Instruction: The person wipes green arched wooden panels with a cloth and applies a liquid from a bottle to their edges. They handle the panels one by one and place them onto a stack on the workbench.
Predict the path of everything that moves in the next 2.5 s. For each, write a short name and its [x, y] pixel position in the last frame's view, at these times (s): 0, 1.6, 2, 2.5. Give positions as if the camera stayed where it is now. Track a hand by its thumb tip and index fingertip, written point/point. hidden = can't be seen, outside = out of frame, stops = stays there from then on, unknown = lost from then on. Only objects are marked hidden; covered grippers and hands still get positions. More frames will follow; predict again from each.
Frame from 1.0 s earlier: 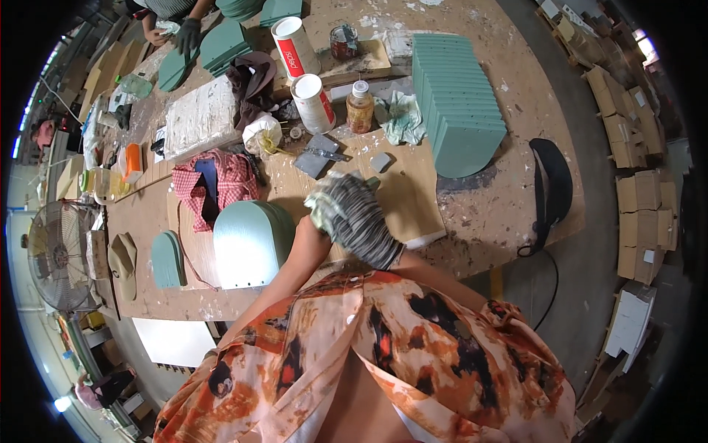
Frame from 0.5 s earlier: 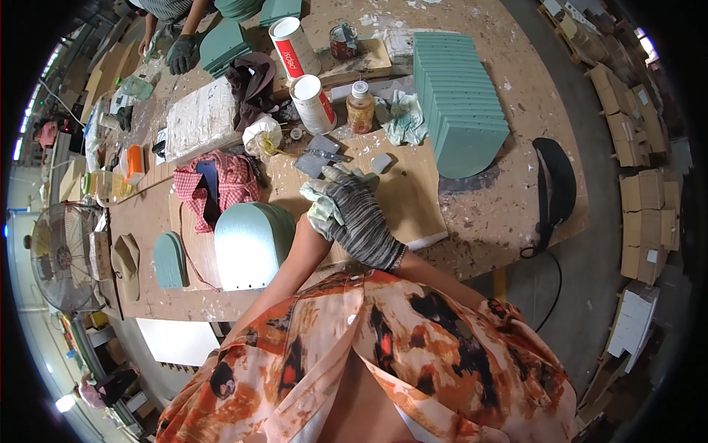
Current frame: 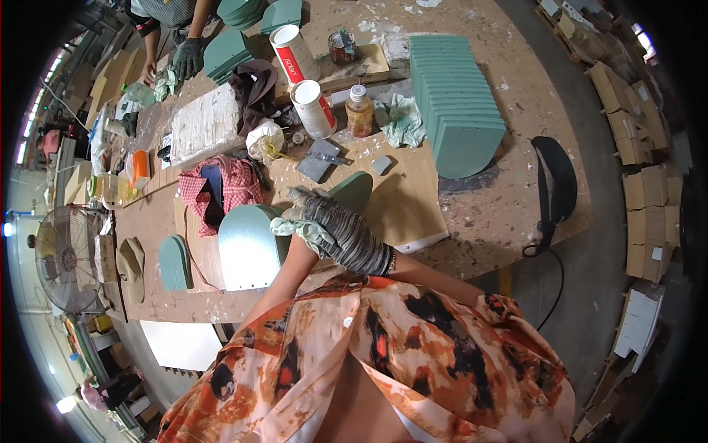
green arched wooden panel: [350, 196] [359, 208] stops
pale green wiping cloth: [301, 231] [391, 181] [345, 213] [382, 184]
left hand: [331, 221]/[329, 206] [345, 233]/[351, 217] [344, 235]/[344, 225] [350, 232]/[355, 213]
right hand: [309, 232]/[292, 212] [401, 174]/[397, 163] [339, 212]/[345, 203] [382, 182]/[384, 172]

